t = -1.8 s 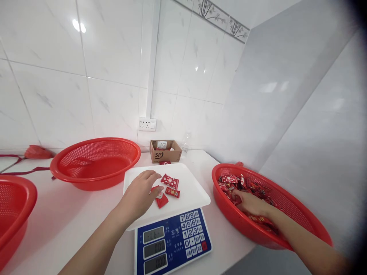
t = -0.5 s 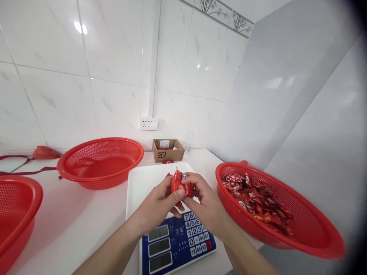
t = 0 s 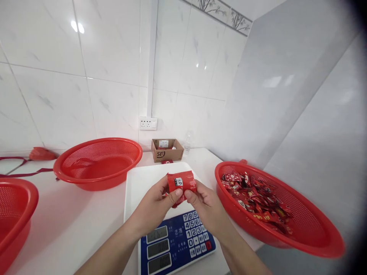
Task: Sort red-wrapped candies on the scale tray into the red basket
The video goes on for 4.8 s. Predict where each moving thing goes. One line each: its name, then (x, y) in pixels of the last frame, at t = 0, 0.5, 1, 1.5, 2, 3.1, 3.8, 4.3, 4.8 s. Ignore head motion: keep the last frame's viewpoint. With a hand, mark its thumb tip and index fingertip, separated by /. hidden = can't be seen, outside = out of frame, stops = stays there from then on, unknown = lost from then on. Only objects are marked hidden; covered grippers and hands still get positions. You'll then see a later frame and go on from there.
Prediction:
large red candy packet with gold lettering: (181, 186) (184, 196) (183, 202) (185, 204) (185, 208) (181, 184) (181, 189) (181, 186) (184, 193)
left hand: (184, 187)/(186, 185) (187, 189)/(189, 191) (186, 191)/(183, 202) (188, 195)/(189, 199) (187, 195)/(187, 200) (178, 184)/(170, 167) (183, 189)/(178, 177) (193, 200)/(192, 212) (194, 205)/(190, 218)
right hand: (184, 188)/(181, 193) (189, 193)/(182, 199) (187, 194)/(178, 196) (188, 191)/(183, 196) (187, 191)/(188, 201) (189, 193)/(183, 172) (188, 193)/(188, 208) (191, 197)/(185, 217) (194, 206)/(177, 221)

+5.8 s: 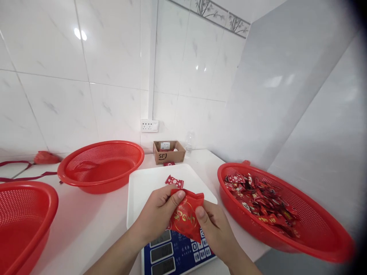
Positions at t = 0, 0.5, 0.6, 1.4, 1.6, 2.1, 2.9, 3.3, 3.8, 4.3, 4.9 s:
large red candy packet with gold lettering: (186, 215) (192, 207) (185, 198) (190, 194) (193, 192) (196, 192) (193, 196) (191, 197) (189, 199) (188, 207) (192, 212)
left hand: (187, 189)/(181, 207) (199, 207)/(199, 213) (195, 199)/(195, 208) (196, 201)/(193, 222) (197, 202)/(196, 216) (200, 204)/(206, 207) (188, 193)/(185, 195) (191, 199)/(184, 191) (187, 196)/(182, 184) (190, 205)/(190, 196) (194, 207)/(192, 213)
right hand: (192, 201)/(188, 219) (199, 198)/(191, 214) (192, 206)/(186, 220) (190, 208)/(188, 229) (192, 204)/(187, 222) (194, 202)/(187, 198) (190, 202)/(186, 194) (188, 203)/(182, 194) (192, 198)/(192, 203) (194, 199)/(197, 212) (197, 198)/(195, 211)

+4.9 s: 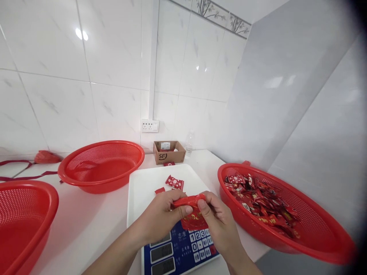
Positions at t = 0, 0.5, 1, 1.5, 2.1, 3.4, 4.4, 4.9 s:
large red candy packet with gold lettering: (192, 212) (191, 213) (188, 211) (193, 202) (188, 201) (188, 204) (170, 181) (165, 177)
left hand: (194, 207)/(193, 213) (194, 206)/(191, 206) (187, 198)/(188, 206) (195, 202)/(196, 197) (186, 189)/(189, 199) (195, 198)/(202, 213) (178, 184)/(178, 190) (164, 169)/(168, 169)
right hand: (197, 198)/(196, 211) (195, 199)/(192, 207) (190, 201)/(185, 202) (197, 197)/(190, 195) (191, 205)/(183, 202) (192, 209)/(181, 214) (173, 175)/(173, 185) (167, 172)/(167, 180)

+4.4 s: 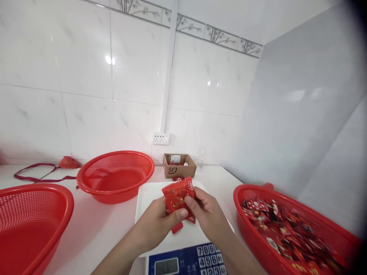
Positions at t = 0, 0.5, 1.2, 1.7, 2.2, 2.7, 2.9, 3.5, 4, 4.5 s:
large red candy packet with gold lettering: (179, 199) (175, 194) (184, 199) (180, 195) (184, 199) (181, 202) (181, 204) (178, 207) (181, 209) (181, 211)
left hand: (188, 204)/(187, 211) (174, 185)/(177, 185) (178, 189)/(182, 183) (174, 188)/(171, 173) (179, 190)/(183, 180) (175, 189)/(182, 188) (177, 191)/(183, 190) (173, 188)/(179, 189) (177, 195)/(175, 205) (176, 192)/(174, 199)
right hand: (183, 193)/(182, 204) (177, 189)/(176, 197) (188, 183)/(182, 185) (180, 189)/(175, 190) (188, 184)/(178, 179) (185, 188)/(181, 185) (183, 190)/(182, 191) (179, 202)/(179, 190) (182, 194)/(182, 194) (183, 203)/(178, 201)

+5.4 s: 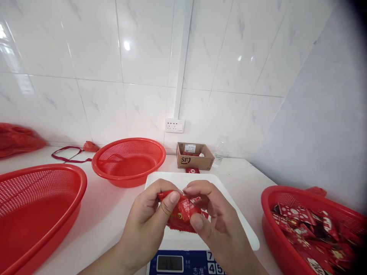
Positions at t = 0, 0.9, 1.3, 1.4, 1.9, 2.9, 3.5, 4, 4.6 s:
large red candy packet with gold lettering: (183, 212) (181, 213) (184, 212) (184, 211) (182, 219) (188, 202) (189, 208) (190, 207) (188, 212)
left hand: (177, 190)/(180, 202) (182, 197)/(181, 209) (181, 194)/(180, 199) (183, 195)/(181, 204) (184, 195)/(180, 206) (187, 198)/(183, 193) (183, 188)/(191, 187) (179, 184)/(178, 194) (180, 187)/(180, 194)
right hand: (185, 211)/(184, 198) (188, 206)/(186, 212) (194, 200)/(191, 208) (191, 202)/(188, 206) (186, 202)/(184, 209) (199, 188)/(187, 181) (195, 187)/(183, 187) (198, 183)/(189, 193) (195, 187)/(197, 202)

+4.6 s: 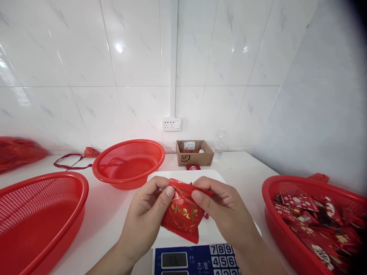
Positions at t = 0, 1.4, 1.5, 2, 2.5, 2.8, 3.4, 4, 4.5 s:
large red candy packet with gold lettering: (184, 209) (194, 209) (186, 190) (186, 199) (181, 200) (182, 200) (179, 189) (184, 180) (182, 182)
left hand: (175, 186)/(176, 193) (163, 174)/(174, 173) (163, 174)/(174, 172) (168, 178)/(176, 173) (179, 184)/(182, 182) (177, 184)/(182, 181) (178, 182)/(179, 178) (177, 181)/(182, 190) (183, 188)/(184, 208)
right hand: (190, 185)/(193, 199) (188, 180)/(191, 189) (187, 180)/(190, 190) (189, 179)/(192, 191) (186, 183)/(185, 187) (185, 186)/(183, 190) (179, 185)/(173, 186) (182, 189)/(180, 195) (182, 189)/(184, 208)

